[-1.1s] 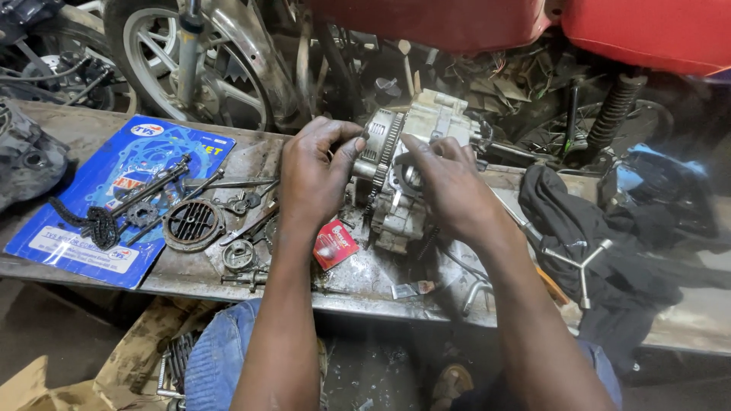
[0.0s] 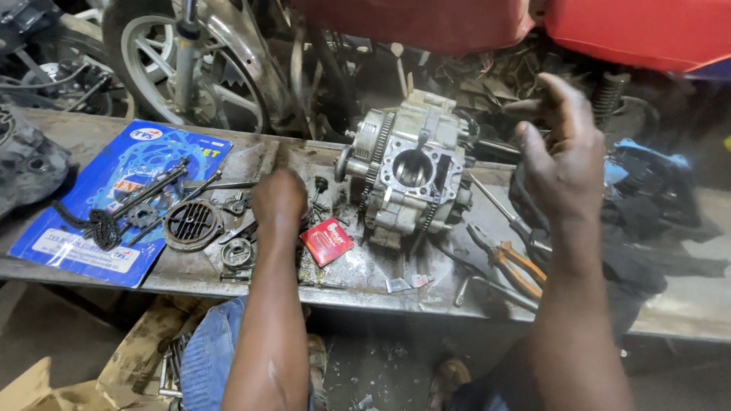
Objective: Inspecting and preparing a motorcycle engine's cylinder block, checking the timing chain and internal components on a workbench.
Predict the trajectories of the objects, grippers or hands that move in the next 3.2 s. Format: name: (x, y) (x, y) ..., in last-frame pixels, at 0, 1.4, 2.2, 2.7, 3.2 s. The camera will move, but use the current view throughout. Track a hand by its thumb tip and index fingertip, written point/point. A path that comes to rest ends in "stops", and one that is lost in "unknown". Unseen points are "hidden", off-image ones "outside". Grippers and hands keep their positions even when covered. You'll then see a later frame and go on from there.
left hand: (289, 187)/(297, 200) (433, 289)/(459, 260) (455, 222)/(471, 171) (429, 190)/(429, 168) (271, 130)/(268, 142)
right hand: (524, 127)/(539, 77) (467, 264)/(460, 186) (455, 356)/(413, 244) (512, 275)/(424, 232) (439, 267)/(442, 219)

